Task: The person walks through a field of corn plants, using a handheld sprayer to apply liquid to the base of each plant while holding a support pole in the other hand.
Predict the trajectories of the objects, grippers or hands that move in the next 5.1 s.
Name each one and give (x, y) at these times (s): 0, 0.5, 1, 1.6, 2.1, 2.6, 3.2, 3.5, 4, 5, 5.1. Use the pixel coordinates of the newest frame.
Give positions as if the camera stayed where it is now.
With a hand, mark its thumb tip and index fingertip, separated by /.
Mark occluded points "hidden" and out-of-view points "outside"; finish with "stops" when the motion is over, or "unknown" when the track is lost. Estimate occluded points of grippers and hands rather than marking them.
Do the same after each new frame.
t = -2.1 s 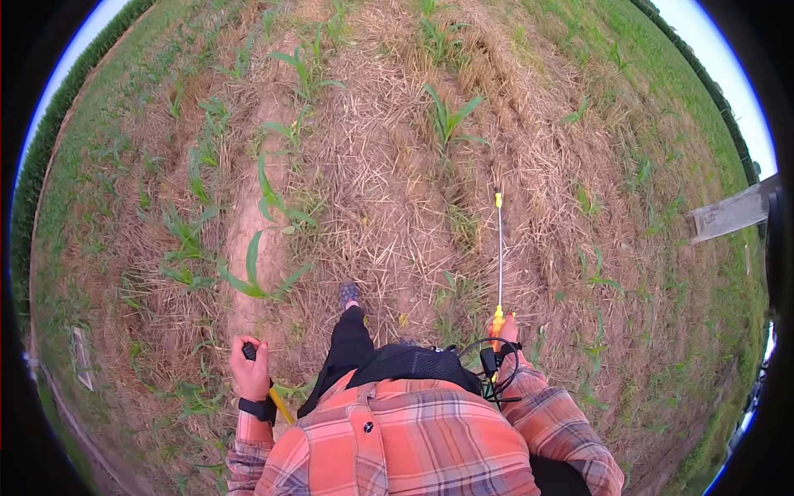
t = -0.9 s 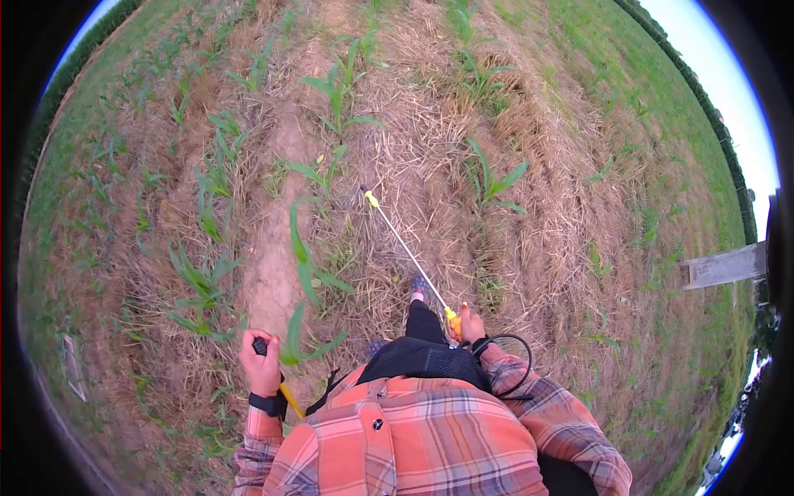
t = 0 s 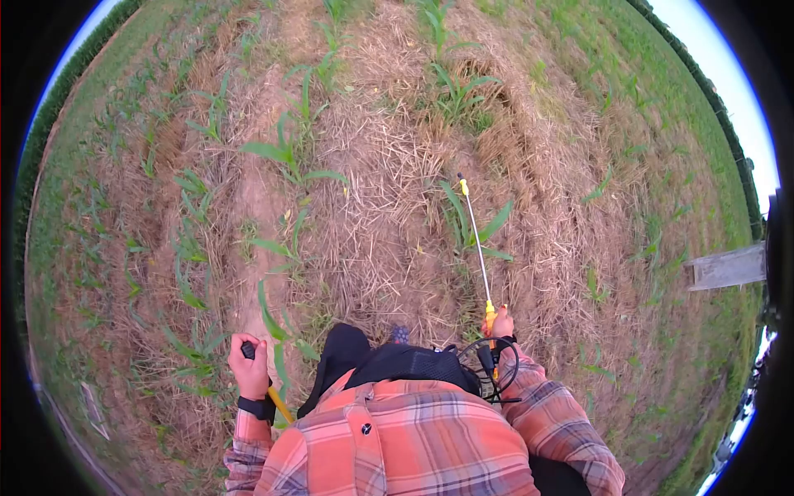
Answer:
sprayer wand with yellow nozzle and orange grip: (479, 254) (379, 201) (345, 172) (426, 132) (441, 122) (412, 87) (370, 54) (411, 44) (436, 48) outside outside
yellow pump lever with black grip: (274, 396) (230, 311) (179, 271) (277, 156) (292, 127) (273, 97) (253, 43) (301, 38) outside outside outside
left hand: (262, 344)/(256, 346) (227, 266)/(221, 267) (180, 229)/(173, 231) (281, 123)/(276, 122) (297, 101)/(293, 99) (277, 80)/(274, 78) (253, 35)/(249, 34) (306, 27)/(302, 26) outside outside outside
right hand: (503, 305)/(486, 319) (428, 247)/(418, 269) (397, 204)/(389, 227) (459, 170)/(448, 186) (472, 159)/(461, 172) (438, 105)/(428, 119) (399, 67)/(398, 75) (427, 60)/(425, 66) (445, 61)/(440, 66) (402, 3)/(398, 7) (401, 3)/(397, 8)

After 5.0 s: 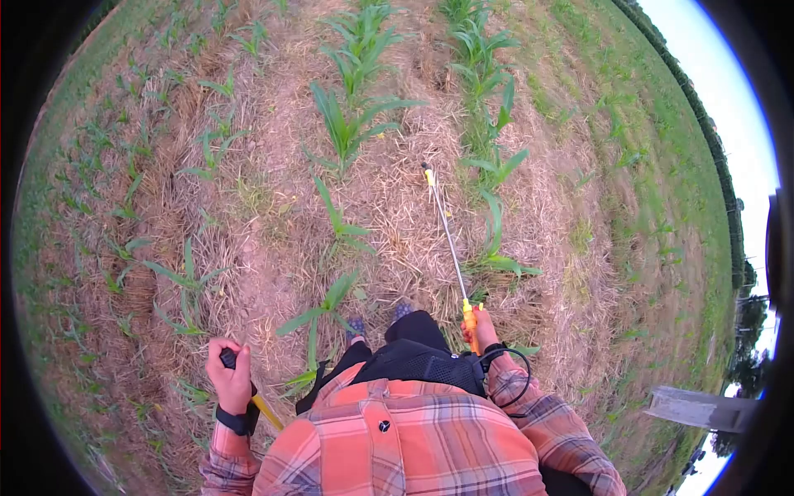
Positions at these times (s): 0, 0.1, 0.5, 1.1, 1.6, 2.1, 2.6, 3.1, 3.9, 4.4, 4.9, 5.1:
sprayer wand with yellow nozzle and orange grip: (452, 250) (450, 242) (459, 198) (475, 171) (469, 136) (448, 100) (457, 79) (474, 76) (463, 44) (452, 26) (448, 14) (465, 20)
yellow pump lever with black grip: (261, 403) (253, 399) (316, 284) (361, 202) (338, 147) (307, 73) (356, 60) (380, 45) (360, 5) outside outside outside
left hand: (249, 347)/(241, 348) (238, 341)/(230, 344) (313, 228)/(307, 227) (352, 159)/(348, 157) (343, 118)/(338, 116) (312, 59)/(307, 56) (356, 45)/(353, 43) (379, 32)/(377, 30) (366, 0)/outside outside outside outside
right hand: (477, 306)/(468, 315) (475, 295)/(466, 305) (481, 247)/(474, 252) (496, 216)/(492, 217) (490, 172)/(483, 177) (478, 128)/(465, 141) (483, 105)/(472, 114) (497, 101)/(486, 107) (482, 62)/(471, 67) (471, 40)/(462, 45) (470, 29)/(463, 34) (482, 32)/(474, 36)

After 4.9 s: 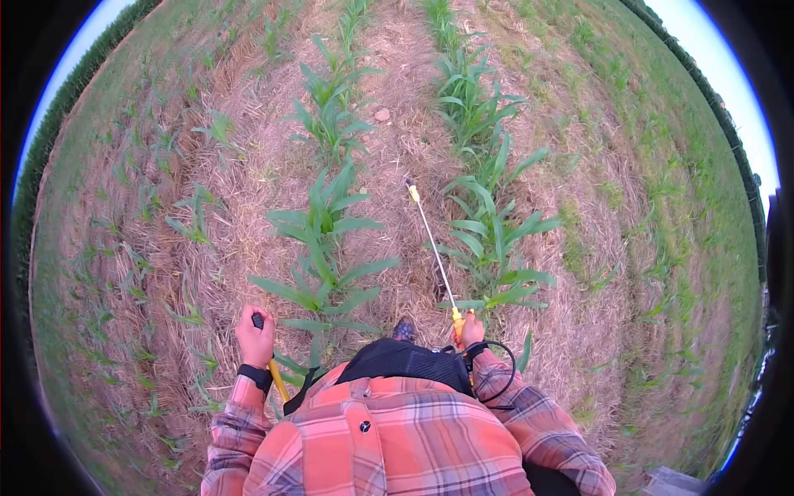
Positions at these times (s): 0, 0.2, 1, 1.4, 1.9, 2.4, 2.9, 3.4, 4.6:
sprayer wand with yellow nozzle and orange grip: (437, 257) (468, 253) (424, 176) (381, 153) (457, 123) (470, 116) (407, 80) (398, 65) (429, 44)
yellow pump lever with black grip: (274, 368) (284, 350) (269, 230) (238, 196) (332, 135) (333, 85) (327, 87) (314, 43) (337, 27)
left hand: (269, 317)/(263, 317) (280, 298)/(274, 297) (277, 193)/(272, 191) (245, 164)/(240, 163) (336, 111)/(333, 109) (333, 70)/(329, 68) (331, 73)/(328, 72) (313, 36)/(310, 35) (342, 20)/(339, 19)
right hand: (471, 312)/(458, 328) (493, 301)/(479, 315) (459, 221)/(446, 236) (429, 184)/(421, 199) (480, 155)/(469, 165) (489, 142)/(478, 150) (428, 101)/(429, 105) (419, 82)/(420, 84) (433, 56)/(434, 60)

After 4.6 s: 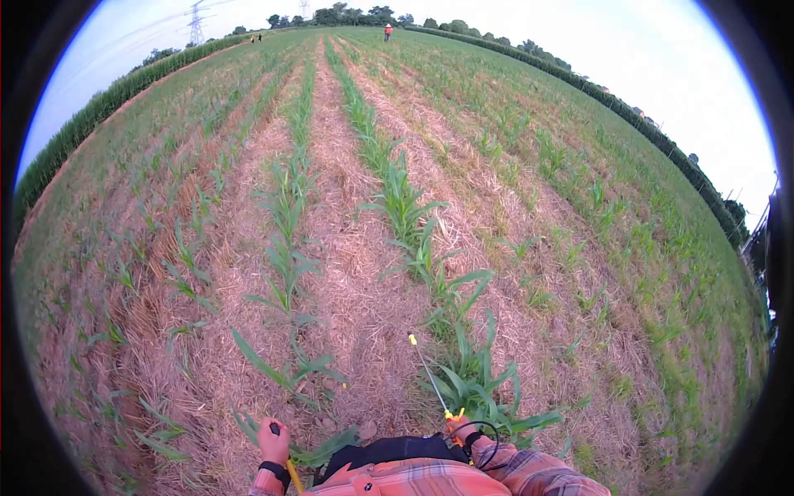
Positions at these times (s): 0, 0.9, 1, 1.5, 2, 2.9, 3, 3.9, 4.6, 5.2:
sprayer wand with yellow nozzle and orange grip: (433, 382) (365, 328) (380, 313) (442, 276) (382, 248) (361, 197) (373, 191) (358, 166) (326, 151) (375, 136)
yellow pump lever with black grip: (290, 467) (275, 379) (286, 359) (287, 297) (286, 273) (290, 204) (296, 194) (275, 162) (273, 150) (317, 120)
left hand: (285, 427)/(280, 427) (265, 340)/(261, 339) (281, 322)/(277, 321) (283, 266)/(278, 264) (287, 250)/(284, 249) (291, 192)/(288, 190) (296, 183)/(293, 182) (276, 157)/(274, 156) (272, 146)/(270, 145) (316, 117)/(314, 116)
right hand: (447, 420)/(448, 422) (395, 359)/(399, 356) (407, 346)/(411, 346) (452, 308)/(455, 312) (403, 273)/(406, 275) (377, 212)/(380, 214) (385, 205)/(388, 207) (367, 176)/(369, 178) (341, 156)/(343, 160) (385, 143)/(385, 146)

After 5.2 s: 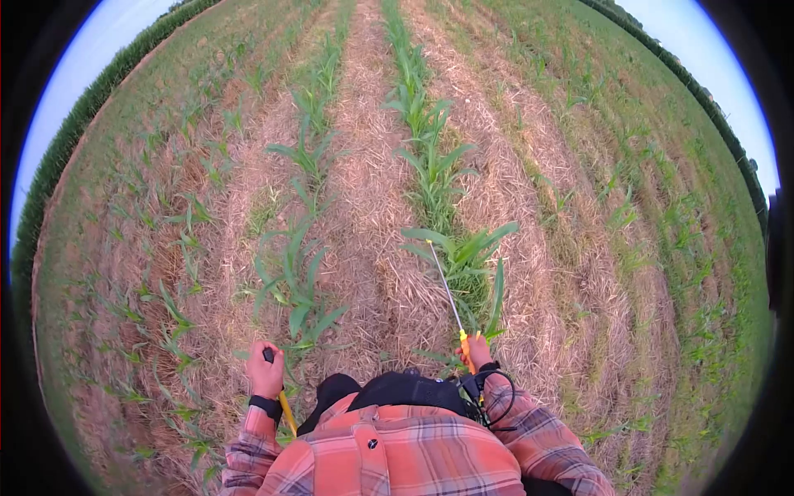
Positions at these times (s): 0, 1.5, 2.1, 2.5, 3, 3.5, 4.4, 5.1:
sprayer wand with yellow nozzle and orange grip: (449, 295) (372, 170) (414, 122) (429, 100) (356, 91) (343, 82) (421, 58) (347, 48)
yellow pump lever with black grip: (283, 398) (253, 232) (308, 143) (317, 120) (292, 101) (290, 82) (321, 47) (301, 44)
left hand: (280, 353)/(274, 353) (253, 205)/(248, 205) (302, 127)/(298, 125) (309, 110)/(305, 109) (289, 93)/(286, 93) (289, 76)/(286, 75) (318, 45)/(316, 44) (301, 41)/(299, 41)
right hand: (469, 337)/(467, 340) (402, 190)/(404, 196) (437, 137)/(436, 141) (446, 112)/(444, 117) (384, 95)/(387, 99) (371, 85)/(374, 88) (426, 66)/(424, 69) (366, 48)/(368, 51)

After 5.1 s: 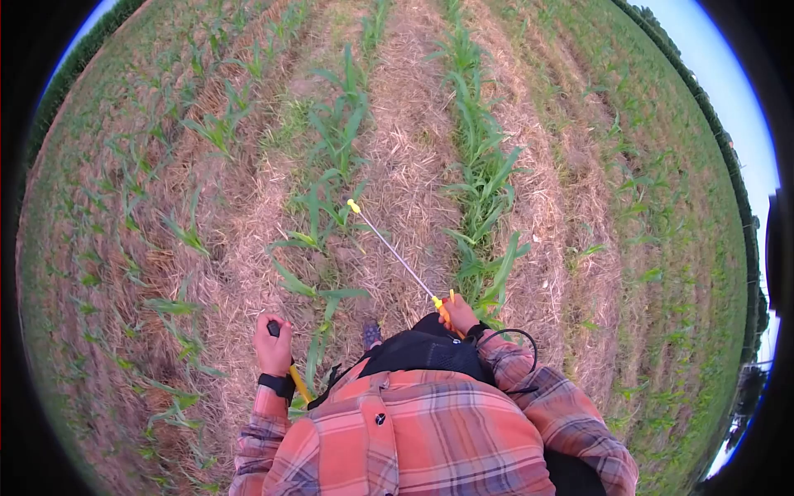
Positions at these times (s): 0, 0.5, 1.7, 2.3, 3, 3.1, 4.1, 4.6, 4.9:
sprayer wand with yellow nozzle and orange grip: (398, 258) (432, 200) (454, 106) (401, 76) (487, 57) (488, 57) (415, 13) (452, 13) (478, 16)
yellow pump lever with black grip: (294, 373) (321, 289) (318, 114) (322, 78) (378, 24) (378, 24) outside outside outside
left hand: (287, 324)/(280, 325) (316, 238)/(309, 238) (320, 92)/(314, 91) (322, 64)/(318, 62) (376, 18)/(374, 15) (376, 17)/(373, 15) outside outside outside
right hand: (445, 298)/(447, 303) (466, 241)/(466, 247) (474, 135)/(471, 139) (432, 95)/(430, 101) (495, 73)/(491, 76) (496, 72)/(492, 75) (437, 21)/(438, 26) (464, 23)/(464, 26) (485, 24)/(484, 27)

